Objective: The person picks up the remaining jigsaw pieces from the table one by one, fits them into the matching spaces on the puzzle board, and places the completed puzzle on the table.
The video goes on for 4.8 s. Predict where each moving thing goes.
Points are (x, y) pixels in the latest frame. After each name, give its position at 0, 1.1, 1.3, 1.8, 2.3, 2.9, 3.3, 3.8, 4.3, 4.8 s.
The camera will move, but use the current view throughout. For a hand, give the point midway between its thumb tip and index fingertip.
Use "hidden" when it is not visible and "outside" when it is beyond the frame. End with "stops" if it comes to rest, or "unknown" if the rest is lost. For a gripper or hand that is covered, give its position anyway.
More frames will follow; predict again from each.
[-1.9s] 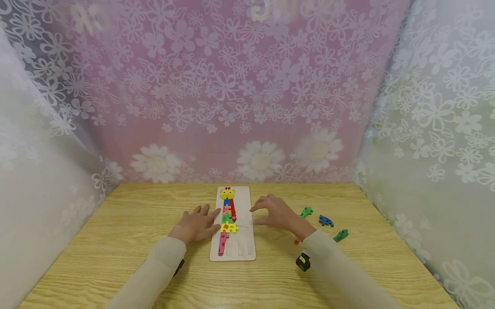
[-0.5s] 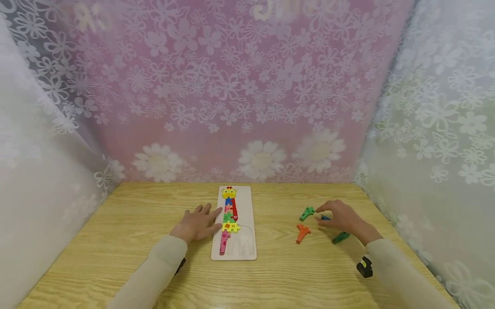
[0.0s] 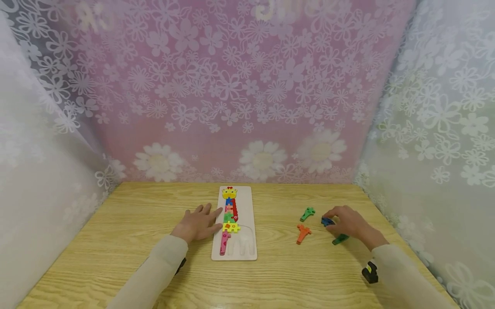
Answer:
blue jigsaw piece: (327, 222) (323, 221) (321, 219) (307, 213) (291, 214) (279, 214) (274, 215) (267, 216) (258, 218) (250, 219)
right hand: (329, 223) (323, 221) (322, 219) (308, 215) (293, 215) (281, 215) (276, 216) (270, 217) (260, 219) (253, 220)

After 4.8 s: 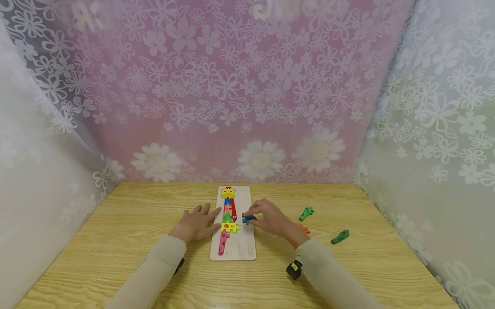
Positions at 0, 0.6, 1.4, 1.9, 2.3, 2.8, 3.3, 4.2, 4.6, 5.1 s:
blue jigsaw piece: (249, 219) (245, 222) (243, 228) stops
right hand: (251, 220) (248, 222) (246, 228) (246, 229) (246, 228) (255, 219) (290, 206) (305, 216) stops

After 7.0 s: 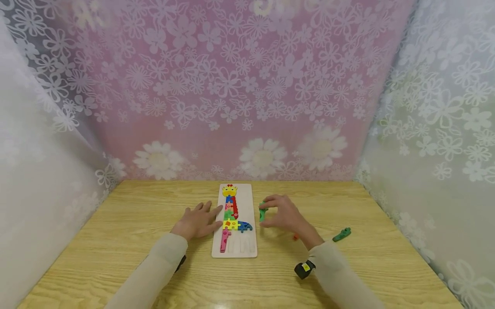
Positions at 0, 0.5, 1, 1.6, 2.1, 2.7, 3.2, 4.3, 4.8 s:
light green jigsaw piece: (263, 214) (254, 219) (244, 224) (238, 229) (237, 233) (234, 236) (232, 238) stops
right hand: (265, 216) (256, 221) (247, 226) (240, 231) (238, 234) (235, 239) (234, 241) stops

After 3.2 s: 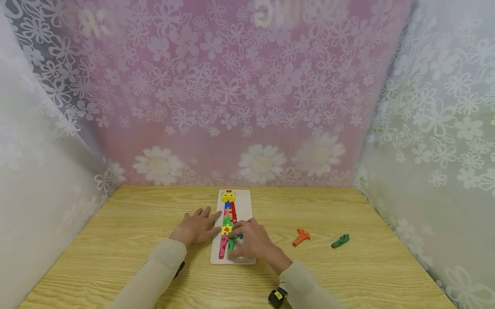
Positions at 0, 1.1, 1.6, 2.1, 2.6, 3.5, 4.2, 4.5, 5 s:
right hand: (233, 246) (231, 248) (232, 248) (232, 248) (232, 248) (232, 249) (256, 237) (278, 231) (299, 239)

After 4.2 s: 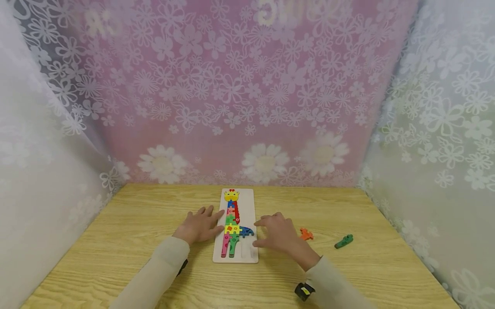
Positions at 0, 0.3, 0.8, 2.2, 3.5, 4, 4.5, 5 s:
orange jigsaw piece: (306, 234) (305, 235) (304, 235) (294, 239) (283, 235) (268, 232) (254, 236) (247, 240)
right hand: (259, 235) (281, 230) (302, 238) (299, 233) (284, 237) (268, 235) (254, 240) (248, 244)

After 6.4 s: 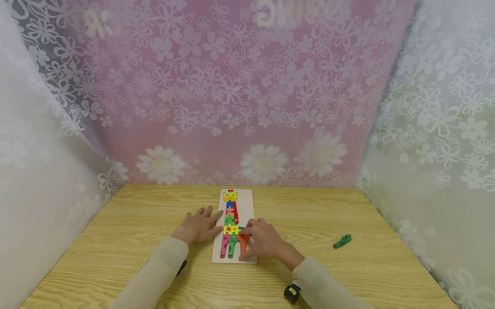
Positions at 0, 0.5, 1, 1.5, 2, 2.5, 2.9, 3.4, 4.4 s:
right hand: (244, 246) (243, 247) (244, 247) (243, 247) (243, 247) (244, 247) (244, 246) (251, 242) (324, 236)

